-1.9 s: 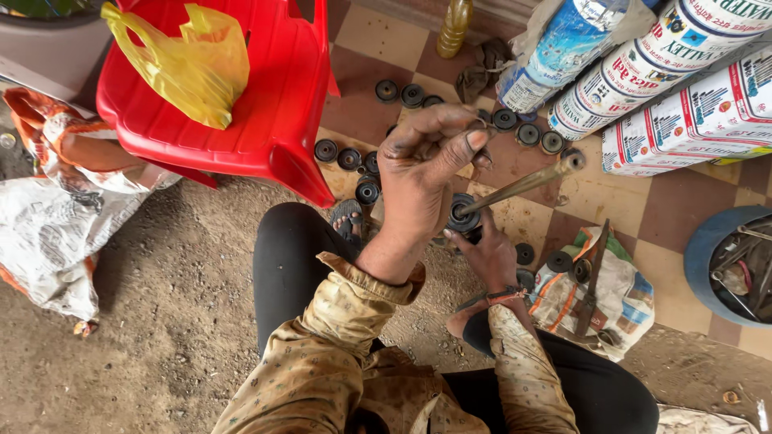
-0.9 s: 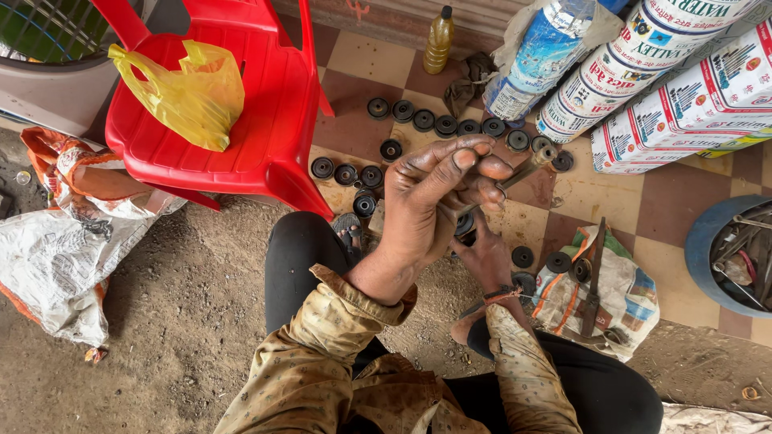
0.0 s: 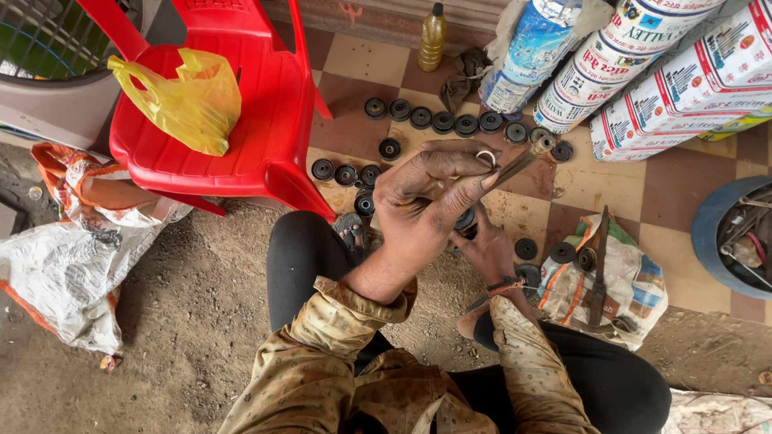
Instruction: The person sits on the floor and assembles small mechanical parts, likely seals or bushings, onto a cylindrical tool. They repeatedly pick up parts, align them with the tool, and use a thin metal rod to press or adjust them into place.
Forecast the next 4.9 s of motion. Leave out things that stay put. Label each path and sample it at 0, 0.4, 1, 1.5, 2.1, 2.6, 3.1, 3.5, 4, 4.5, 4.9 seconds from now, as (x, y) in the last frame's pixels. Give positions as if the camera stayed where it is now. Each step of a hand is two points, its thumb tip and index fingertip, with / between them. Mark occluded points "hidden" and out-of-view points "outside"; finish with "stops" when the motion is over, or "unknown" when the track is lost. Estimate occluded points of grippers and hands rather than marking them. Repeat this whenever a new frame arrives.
long metal shock absorber shaft assembly: (501, 178) (484, 181) (477, 180) (468, 186) (479, 189) (477, 187) (490, 185) (497, 187) (496, 184) (507, 177) (505, 179)
small metal ring: (485, 159) (478, 167) (481, 168) (540, 152) (518, 163) hidden hidden hidden hidden hidden hidden
black round cap with center hole: hidden hidden hidden hidden hidden hidden hidden (533, 221) (545, 134) (556, 137) (554, 139)
left hand: (483, 182)/(479, 174) (477, 187)/(461, 173) (487, 179)/(468, 151) (538, 170)/(553, 124) (525, 190)/(526, 140) (511, 196)/(514, 156) (495, 202)/(499, 176) stops
right hand: (446, 233)/(474, 193) (444, 234)/(474, 193) (443, 234)/(474, 196) (442, 235)/(470, 194) (441, 235)/(470, 194) (442, 240)/(471, 199) (474, 227)/(487, 210) (578, 211)/(520, 201) (504, 168)/(565, 96) (507, 188)/(581, 67) (511, 183)/(574, 62)

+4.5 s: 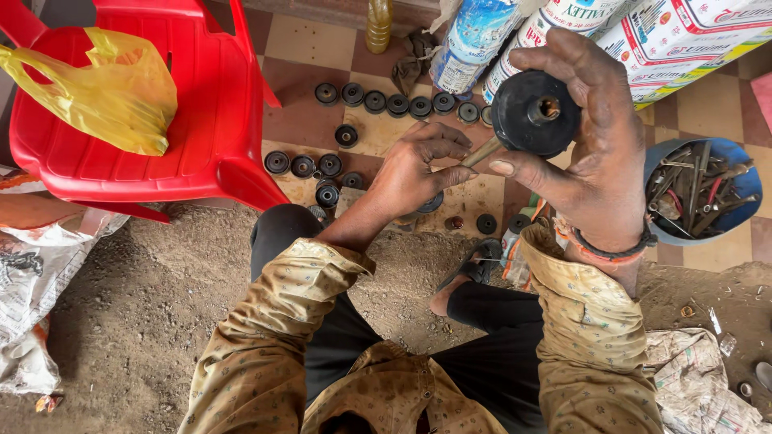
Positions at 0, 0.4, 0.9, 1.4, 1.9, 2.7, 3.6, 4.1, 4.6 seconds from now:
long metal shock absorber shaft assembly: (476, 157) (474, 158) (468, 164) (464, 164) (491, 151) (482, 151) (444, 162) (430, 165) (360, 187)
black round cap with center hole: (536, 115) (535, 116) (526, 121) (504, 141) (470, 160) hidden hidden (430, 203) (424, 203)
left hand: (469, 179)/(467, 157) (470, 179)/(467, 157) (468, 181)/(465, 159) (452, 176)/(460, 154) (498, 165)/(493, 126) (490, 164)/(483, 134) unknown
right hand: (488, 168)/(560, 44) (492, 163)/(555, 39) (467, 148)/(530, 80) (448, 171)/(557, 56) (448, 176)/(508, 113) (423, 206)/(434, 180) (468, 205)/(487, 191) (478, 243)/(490, 247) (485, 245)/(488, 252)

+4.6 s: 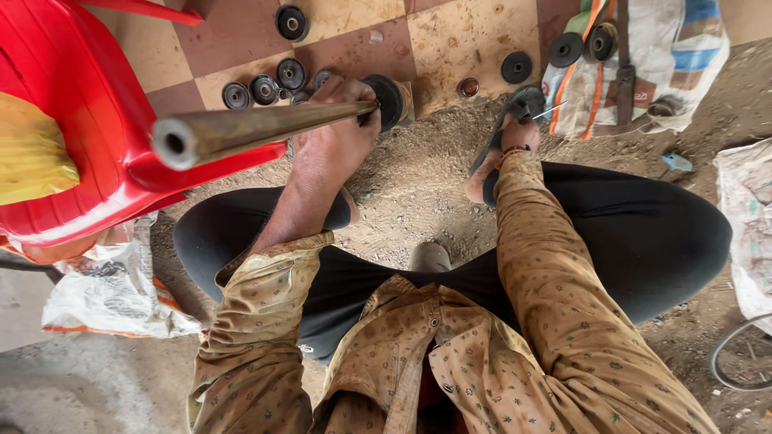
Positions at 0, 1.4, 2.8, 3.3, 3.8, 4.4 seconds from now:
long metal shock absorber shaft assembly: (283, 122) (333, 78) (342, 71) (343, 76) (347, 76) (350, 75)
thin metal rod tool: (545, 112) (403, 118) (403, 122) (401, 123) (396, 124) (388, 141)
right hand: (510, 99)/(518, 106) (404, 148)/(405, 152) (404, 153)/(408, 155) (401, 156)/(403, 156) (395, 143)/(394, 145) (386, 139)/(385, 140)

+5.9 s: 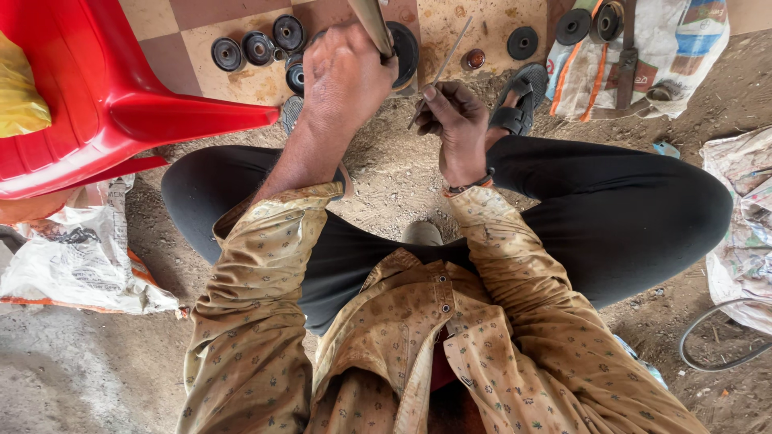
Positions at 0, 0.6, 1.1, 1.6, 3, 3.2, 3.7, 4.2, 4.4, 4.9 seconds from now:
thin metal rod tool: (442, 69) (476, 62) (470, 60) (416, 74) (418, 81) (416, 82) (413, 86) (418, 83) (424, 75) (417, 66)
left hand: (390, 55)/(376, 45) (390, 53)/(376, 42) (390, 52)/(373, 42) (392, 53)/(372, 41) (388, 52)/(362, 23) stops
right hand: (430, 90)/(428, 92) (464, 84)/(459, 68) (446, 98)/(455, 73) (407, 120)/(410, 105) (406, 124)/(412, 115) (406, 125)/(412, 116) (401, 128)/(409, 121) (407, 123)/(413, 116) (415, 111)/(416, 104) (414, 99)/(412, 90)

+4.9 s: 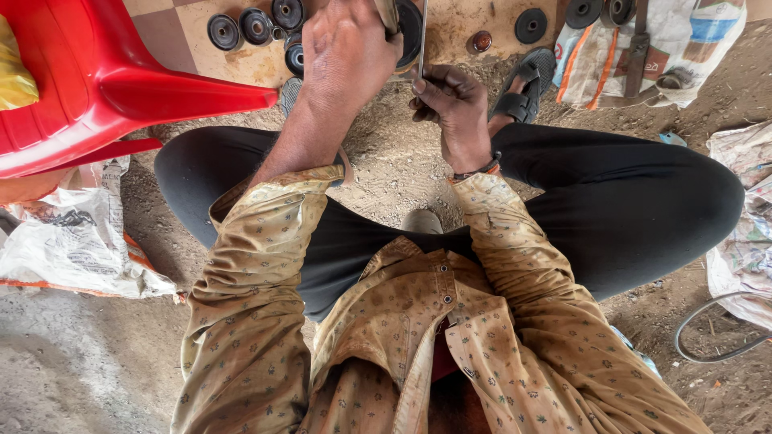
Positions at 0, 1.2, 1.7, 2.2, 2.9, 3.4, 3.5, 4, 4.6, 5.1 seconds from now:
thin metal rod tool: (422, 48) (426, 75) (421, 81) (415, 91) (424, 68) (427, 61) (427, 60) (423, 60) (411, 60) (432, 57)
left hand: (392, 33)/(364, 6) (397, 40)/(369, 15) (397, 35)/(373, 16) (398, 35)/(375, 20) (397, 34)/(378, 25) (397, 35)/(372, 26) (397, 35)/(374, 28) stops
right hand: (419, 82)/(416, 73) (428, 117)/(428, 109) (416, 121)/(413, 117) (407, 129)/(404, 124) (419, 102)/(413, 94) (424, 89)/(418, 78) (425, 88)/(419, 76) (417, 90)/(412, 80) (395, 86)/(394, 87) (411, 81)/(407, 77)

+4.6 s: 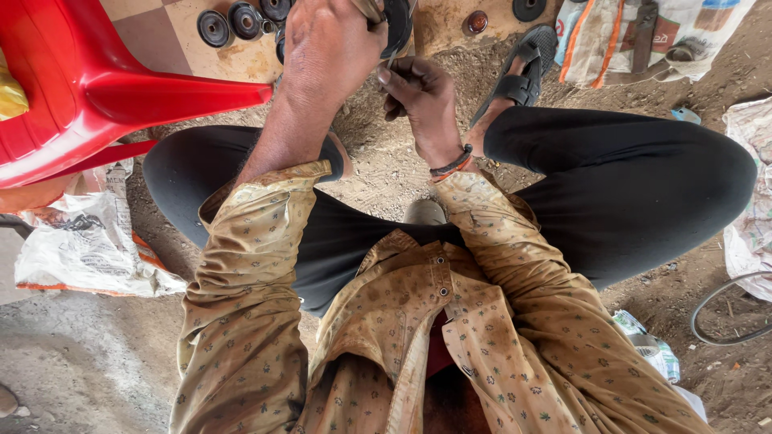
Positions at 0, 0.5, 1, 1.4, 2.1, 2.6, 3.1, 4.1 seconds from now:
thin metal rod tool: (399, 43) (421, 38) (417, 38) (441, 57) (471, 47) (449, 52) (427, 56) (420, 59)
left hand: (378, 18)/(362, 12) (378, 17)/(363, 11) (379, 20)/(356, 7) (377, 18)/(360, 6) (382, 22)/outside (383, 8)/outside (378, 19)/(357, 7) (386, 14)/(366, 6)
right hand: (383, 72)/(383, 73) (399, 66)/(396, 62) (420, 66)/(416, 61) (453, 95)/(444, 90) (473, 80)/(462, 74) (452, 85)/(444, 80) (432, 91)/(425, 88) (424, 91)/(415, 89)

